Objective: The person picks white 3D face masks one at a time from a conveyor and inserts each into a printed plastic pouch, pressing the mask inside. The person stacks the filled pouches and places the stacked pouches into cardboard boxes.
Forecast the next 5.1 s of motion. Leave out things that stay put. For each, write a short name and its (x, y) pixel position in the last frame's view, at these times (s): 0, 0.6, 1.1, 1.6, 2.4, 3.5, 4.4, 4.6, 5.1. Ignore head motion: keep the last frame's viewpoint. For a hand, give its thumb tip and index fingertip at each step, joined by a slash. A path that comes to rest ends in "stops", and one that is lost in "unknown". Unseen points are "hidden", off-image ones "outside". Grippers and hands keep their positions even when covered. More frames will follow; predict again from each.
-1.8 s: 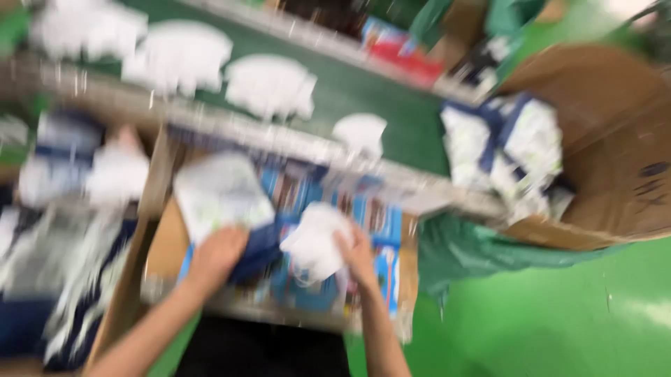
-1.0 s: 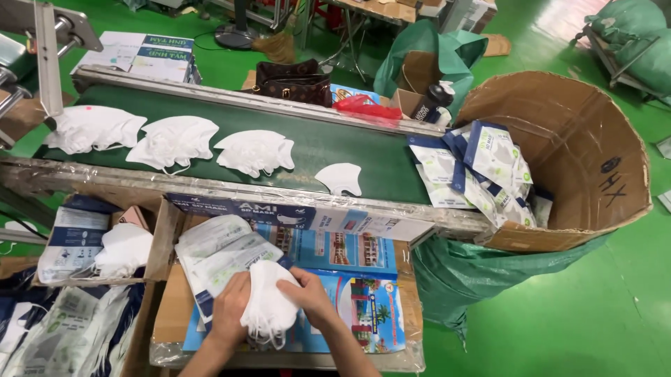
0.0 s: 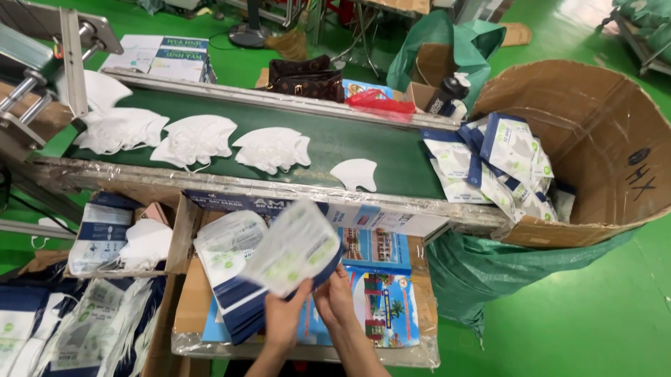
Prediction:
printed white and navy pouch: (294, 251) (288, 255) (311, 279) (317, 332) (328, 324) (516, 140) hidden hidden hidden
single white mask: (354, 174) (354, 174) (354, 174) (354, 174) (354, 174) (380, 138) hidden hidden hidden
stack of white masks: (272, 149) (272, 149) (272, 149) (272, 149) (272, 149) (272, 149) (335, 253) (334, 273) (371, 258)
left hand: (300, 283)/(293, 268) (300, 284)/(285, 263) (307, 272)/(301, 253) (297, 321)/(290, 294) (303, 295)/(304, 306) (241, 276)/(245, 272) (328, 263)/(330, 237) (328, 292)/(329, 250) (297, 284)/(285, 249)
right hand: (318, 266)/(316, 257) (327, 261)/(325, 253) (318, 279)/(320, 268) (340, 300)/(346, 278) (353, 291)/(355, 288) (401, 134)/(399, 130) (361, 273)/(373, 231) (334, 299)/(342, 257) (383, 248)/(386, 231)

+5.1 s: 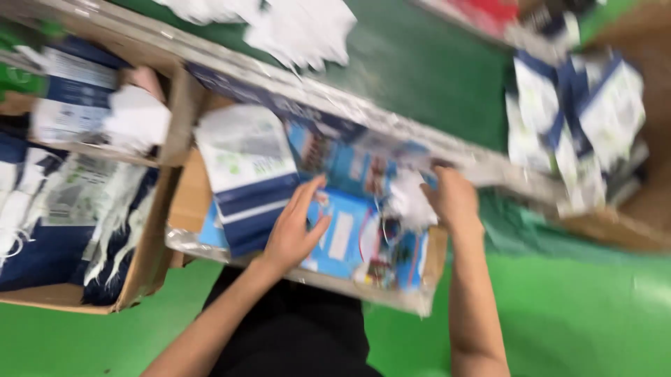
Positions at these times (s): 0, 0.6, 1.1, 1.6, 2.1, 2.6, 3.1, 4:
stack of white masks: (302, 29) (276, 37) (343, 196) (296, 178) (344, 212) (345, 241) (351, 231) (353, 235)
single white mask: hidden hidden (321, 57) (354, 31) hidden hidden hidden hidden
left hand: (326, 215)/(319, 175) (283, 194)/(280, 166) (334, 194)/(337, 165) (292, 190)/(289, 175) (326, 211)/(330, 181) (332, 218)/(337, 204) (344, 224)/(342, 211) (352, 223)/(348, 203)
right hand: (423, 186)/(432, 167) (281, 45)/(288, 6) (379, 189)/(376, 157) (359, 50)/(377, 34) (367, 212)/(389, 177) (364, 240)/(387, 218) (357, 239)/(378, 211) (369, 246)/(400, 209)

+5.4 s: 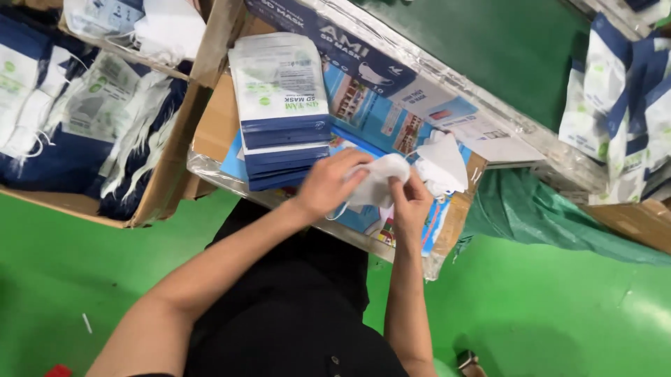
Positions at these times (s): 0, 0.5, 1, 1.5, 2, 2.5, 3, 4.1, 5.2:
stack of white masks: (377, 180) (309, 164) (325, 172) (328, 176) hidden hidden hidden hidden hidden
printed white and navy pouch: (280, 92) (273, 103) (291, 97) (285, 93) (358, 129) (362, 158) (372, 192) outside hidden
stack of white masks: outside outside outside outside outside outside outside outside (374, 181)
left hand: (361, 173)/(364, 159) (291, 136)/(290, 130) (320, 159)/(315, 152) (314, 147)/(306, 128) (356, 172)/(356, 154) (362, 178)/(357, 132) (361, 161)/(356, 164) (367, 167)/(373, 161) (359, 190)/(384, 141)
right hand: (394, 182)/(394, 174) (330, 145)/(330, 137) (342, 134)/(354, 127) (351, 172)/(353, 153) (358, 170)/(360, 156) (408, 173)/(410, 164) (415, 187)/(418, 185) (509, 25)/(543, 52) (350, 197)/(397, 154)

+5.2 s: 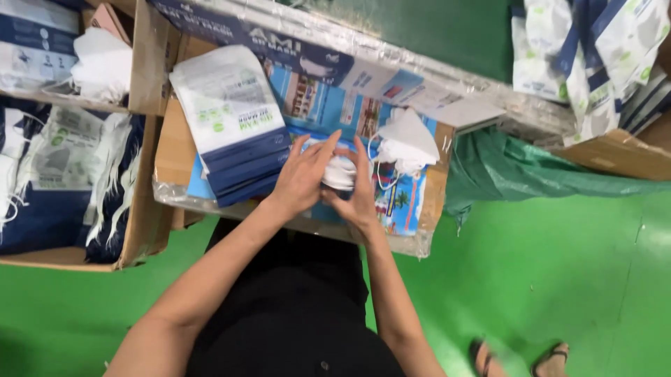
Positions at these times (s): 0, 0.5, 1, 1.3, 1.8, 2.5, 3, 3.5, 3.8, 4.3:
stack of white masks: (339, 172) (339, 163) (265, 175) (279, 189) (287, 205) hidden hidden hidden hidden hidden
printed white and navy pouch: (228, 110) (228, 110) (216, 110) (211, 122) (240, 143) (288, 146) (292, 152) (337, 208) (368, 204) (605, 27)
left hand: (329, 184)/(337, 131) (320, 170)/(315, 125) (241, 157)/(241, 150) (239, 158)/(236, 154) (262, 171)/(254, 155) (287, 179)/(286, 166) (302, 191)/(294, 167) (303, 187)/(297, 183) (337, 187)/(331, 191) (450, 70)/outside
right hand: (319, 193)/(357, 139) (353, 164)/(358, 154) (279, 156)/(283, 142) (284, 165)/(287, 156) (287, 169)/(290, 149) (306, 186)/(302, 173) (343, 160)/(340, 145) (371, 192)/(373, 183) (391, 173)/(391, 172) (531, 23)/outside

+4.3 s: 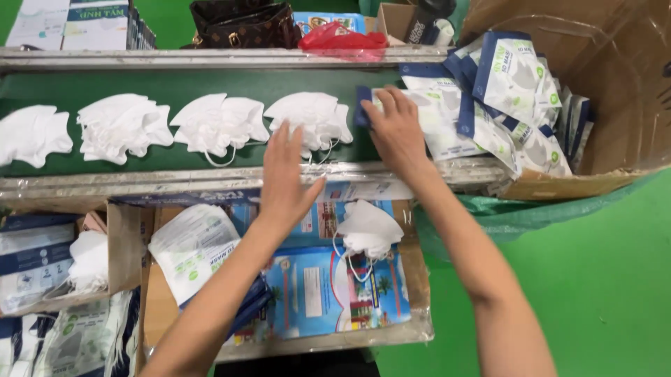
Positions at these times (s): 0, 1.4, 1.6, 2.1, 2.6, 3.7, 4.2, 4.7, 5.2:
printed white and navy pouch: (417, 117) (434, 157) (434, 157) (434, 157) hidden hidden hidden hidden hidden
stack of white masks: (309, 119) (301, 285) (298, 280) (309, 280) (224, 296) (236, 326) hidden hidden hidden
printed white and navy pouch: (197, 254) (197, 254) (197, 254) (172, 265) (162, 268) (205, 283) (152, 292) (267, 318) (268, 328)
left hand: (321, 179)/(300, 129) (286, 306)/(281, 261) (291, 298)/(269, 250) (182, 314)/(176, 304) (180, 323)/(165, 309) (165, 344)/(168, 327) (141, 351)/(146, 330) outside outside
right hand: (379, 122)/(375, 105) (279, 316)/(300, 247) (288, 314)/(295, 258) (296, 292)/(293, 276) (203, 290)/(209, 269) (202, 307)/(198, 293) (218, 322)/(212, 306) (292, 314)/(288, 306) (277, 319)/(277, 314)

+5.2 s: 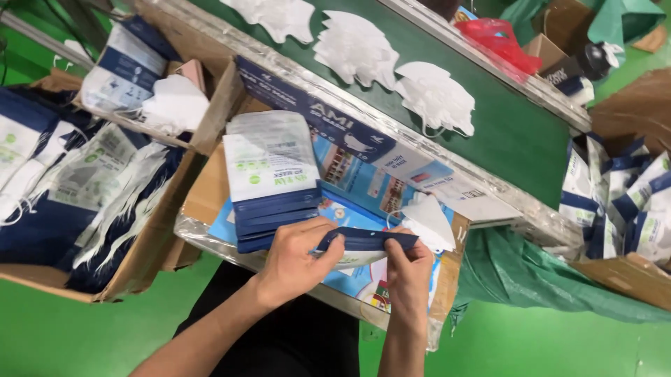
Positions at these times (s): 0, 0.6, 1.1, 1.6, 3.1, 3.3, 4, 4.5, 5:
printed white and navy pouch: (364, 247) (660, 193) hidden hidden hidden hidden hidden hidden hidden
stack of white masks: (435, 97) (435, 97) (412, 116) (389, 214) (314, 222) (332, 233) hidden hidden hidden
printed white and navy pouch: (272, 165) (272, 165) (272, 165) (272, 165) (286, 176) (331, 176) (333, 175) (343, 194) (349, 243)
left hand: (341, 238)/(340, 236) (326, 211)/(329, 189) (393, 172)/(375, 121) (370, 241)/(379, 183) (301, 203)/(304, 193) (319, 226)/(317, 214) (327, 225)/(331, 224) (330, 221)/(316, 191) (330, 212)/(324, 210)
right hand: (388, 242)/(390, 239) (523, 128)/(520, 127) (411, 133)/(449, 110) (383, 233)/(390, 205) (329, 217)/(336, 209) (351, 211)/(357, 205) (362, 225)/(372, 212) (376, 219)/(378, 207) (392, 229)/(395, 222)

